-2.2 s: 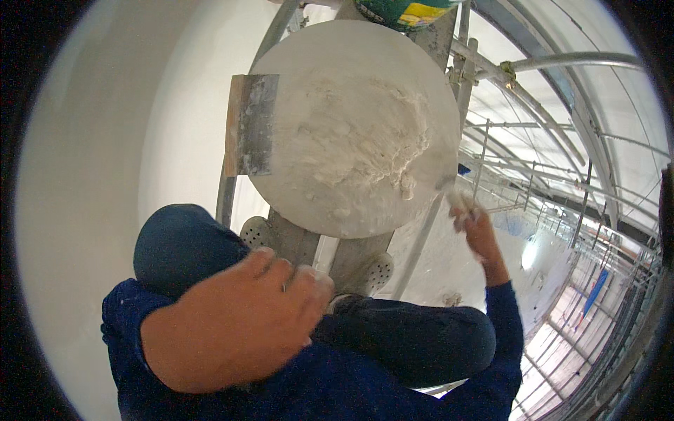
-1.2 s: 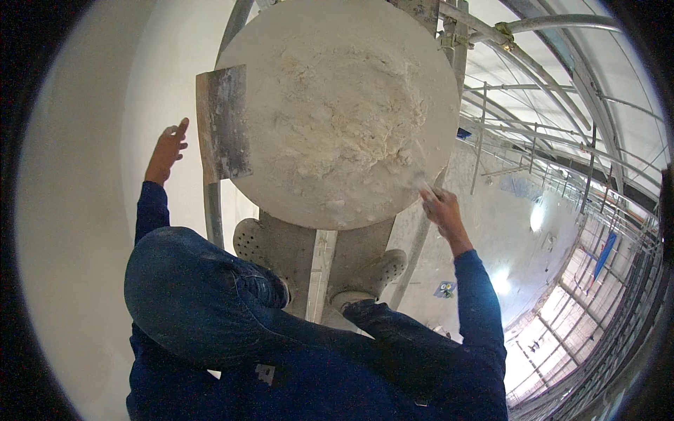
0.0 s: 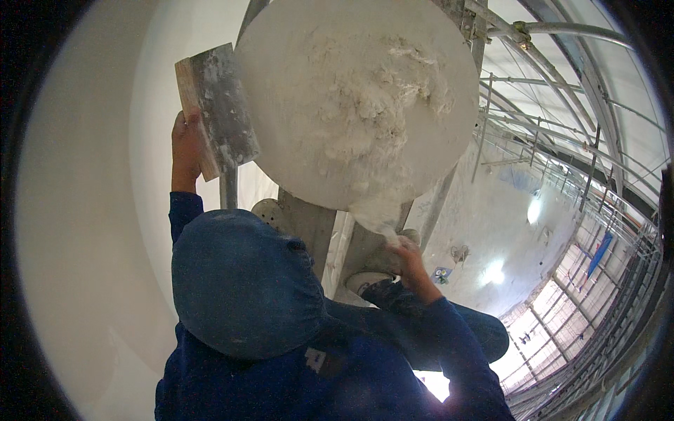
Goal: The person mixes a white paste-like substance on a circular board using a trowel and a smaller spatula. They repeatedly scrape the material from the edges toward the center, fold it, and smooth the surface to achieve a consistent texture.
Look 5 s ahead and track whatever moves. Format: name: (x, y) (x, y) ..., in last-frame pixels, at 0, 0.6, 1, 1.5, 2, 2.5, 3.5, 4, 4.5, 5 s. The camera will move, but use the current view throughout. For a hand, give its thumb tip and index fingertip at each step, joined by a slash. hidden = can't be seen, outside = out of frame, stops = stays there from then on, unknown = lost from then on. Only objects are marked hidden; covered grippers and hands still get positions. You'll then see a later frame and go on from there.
wide steel scraper with wooden grip: (218, 109) (222, 112) (218, 109) (202, 104) (197, 101) (191, 101) (236, 103) (213, 105) (221, 104) (246, 99)
small putty knife: (381, 216) (401, 159) (432, 117) (323, 199) (322, 126) (307, 133) (362, 105) (342, 11) (371, 59) (469, 126)
left hand: (200, 104)/(208, 107) (207, 107)/(214, 111) (207, 101)/(212, 107) (189, 105)/(194, 109) (183, 102)/(190, 105) (175, 105)/(179, 107) (243, 113)/(239, 111) (218, 102)/(216, 107) (227, 96)/(224, 98) (233, 97)/(233, 98)
right hand: (388, 248)/(388, 237) (407, 161)/(412, 150) (423, 146)/(437, 117) (323, 248)/(325, 236) (315, 165)/(306, 159) (297, 179)/(286, 180) (390, 136)/(369, 120) (361, 25)/(364, 8) (399, 67)/(392, 54) (491, 143)/(478, 147)

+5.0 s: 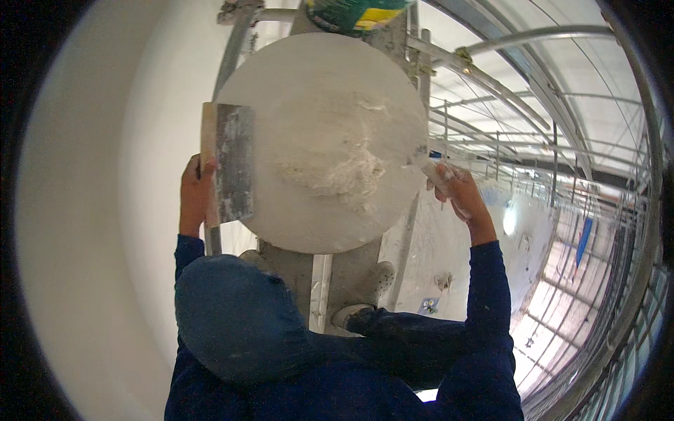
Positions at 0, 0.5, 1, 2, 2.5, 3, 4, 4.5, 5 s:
wide steel scraper with wooden grip: (227, 163) (228, 163) (235, 157) (212, 153) (204, 146) (226, 149) (218, 175) (308, 98) (384, 116)
small putty knife: (417, 159) (407, 154) (343, 140) (421, 132) (364, 106) (339, 39) (323, 104) (399, 146) (368, 155)
left hand: (212, 159)/(211, 160) (210, 157)/(213, 160) (217, 153)/(217, 152) (193, 150)/(195, 151) (187, 146)/(187, 145) (210, 147)/(208, 147) (202, 174)/(203, 174) (297, 118)/(276, 85) (359, 159)/(341, 132)
right hand: (439, 169)/(429, 176) (421, 168)/(423, 163) (369, 172)/(368, 154) (444, 139)/(438, 142) (383, 112)/(384, 101) (355, 39)/(358, 39) (341, 111)/(330, 101) (412, 148)/(410, 158) (374, 171)/(373, 178)

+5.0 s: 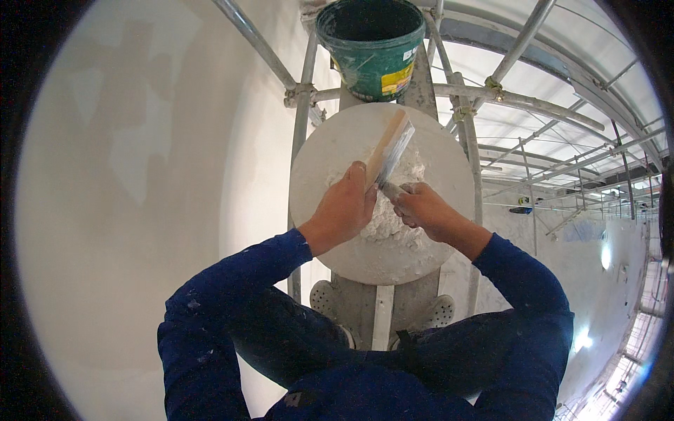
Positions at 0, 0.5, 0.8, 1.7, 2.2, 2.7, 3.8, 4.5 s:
wide steel scraper with wooden grip: (385, 156) (390, 161) (397, 164) (350, 140) (373, 139) (369, 179) (276, 167) (255, 137)
small putty knife: (388, 188) (395, 182) (407, 179) (408, 175) (387, 183) (426, 119) (410, 178) (440, 265)
left hand: (373, 189)/(359, 174) (379, 197)/(370, 176) (381, 198)/(372, 179) (349, 142)/(334, 134) (371, 164)/(356, 154) (366, 184)/(352, 175) (267, 165)/(292, 173) (241, 136)/(245, 128)
right hand: (394, 200)/(396, 205) (402, 199)/(404, 207) (418, 199)/(419, 205) (427, 204)/(434, 189) (404, 208)/(409, 200) (453, 164)/(460, 150) (429, 206)/(426, 195) (448, 283)/(449, 281)

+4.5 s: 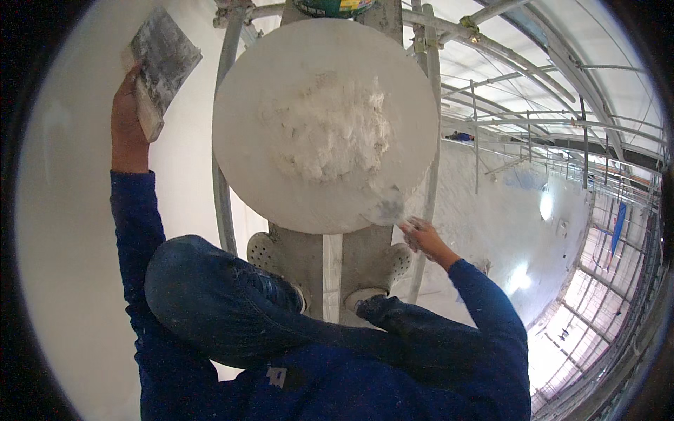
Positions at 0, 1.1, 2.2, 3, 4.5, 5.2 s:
wide steel scraper with wooden grip: (162, 68) (190, 111) (202, 127) (212, 131) (193, 135) (209, 160)
small putty knife: (390, 208) (341, 98) (362, 233) (349, 188) (344, 137) (420, 171)
left hand: (143, 71)/(150, 60) (165, 112)/(175, 112) (173, 123)/(180, 120) (196, 128)/(198, 130) (176, 139)/(176, 140) (192, 158)/(197, 159)
right hand: (400, 230)/(401, 227) (359, 115)/(357, 103) (380, 246)/(378, 248) (351, 193)/(347, 200) (366, 163)/(362, 136) (441, 184)/(432, 191)

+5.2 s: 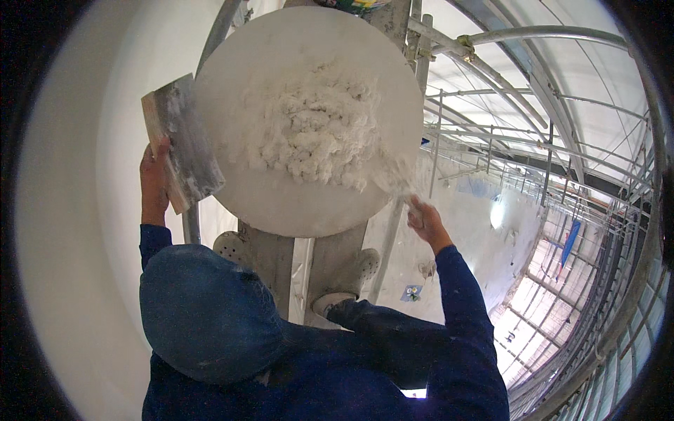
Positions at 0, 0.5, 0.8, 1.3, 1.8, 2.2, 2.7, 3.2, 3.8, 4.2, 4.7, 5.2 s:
wide steel scraper with wooden grip: (183, 143) (196, 141) (190, 138) (178, 146) (190, 138) (198, 136) (199, 130) (188, 142) (191, 139) (200, 131) (199, 133) (181, 129)
small putty knife: (398, 179) (362, 140) (368, 138) (404, 121) (338, 96) (351, 48) (329, 83) (331, 128) (338, 98) (349, 134) (359, 103) (288, 121)
left hand: (166, 139)/(169, 140) (180, 133)/(182, 136) (174, 134)/(175, 134) (162, 138)/(166, 143) (182, 126)/(178, 131) (183, 128)/(180, 133) (184, 125)/(182, 128) (177, 134)/(174, 137) (176, 134)/(174, 137) (185, 128)/(182, 131) (186, 126)/(181, 129) (167, 122)/(167, 127)
right hand: (418, 194)/(408, 200) (356, 163)/(367, 147) (383, 157)/(385, 140) (432, 131)/(426, 133) (354, 112)/(356, 103) (381, 60)/(372, 45) (363, 97)/(350, 83) (377, 150)/(358, 127) (363, 107)/(367, 91) (364, 151)/(373, 141) (369, 106)/(382, 101) (300, 130)/(317, 119)

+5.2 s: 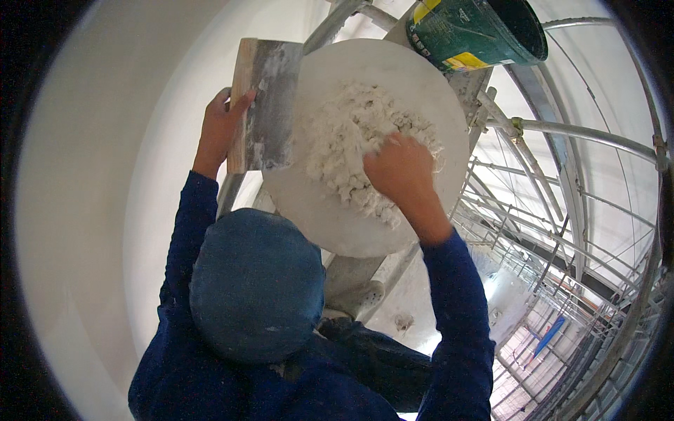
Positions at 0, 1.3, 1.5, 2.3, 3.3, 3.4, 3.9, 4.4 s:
wide steel scraper with wooden grip: (264, 105) (284, 115) (283, 121) (357, 114) (407, 144) (399, 146) (382, 102) (437, 139)
small putty knife: (368, 144) (426, 152) (413, 190) (421, 175) (433, 157) (448, 152) (433, 175) (403, 171)
left hand: (258, 92)/(248, 96) (275, 101)/(264, 103) (271, 107)/(262, 110) (345, 132)/(333, 93) (376, 172)/(377, 141) (368, 177)/(369, 148) (366, 129)/(349, 93) (400, 165)/(407, 137)
right hand: (377, 156)/(391, 153) (439, 166)/(437, 157) (424, 210)/(422, 197) (447, 203)/(441, 207) (449, 198)/(450, 189) (470, 202)/(464, 197) (435, 200)/(449, 191) (398, 193)/(418, 179)

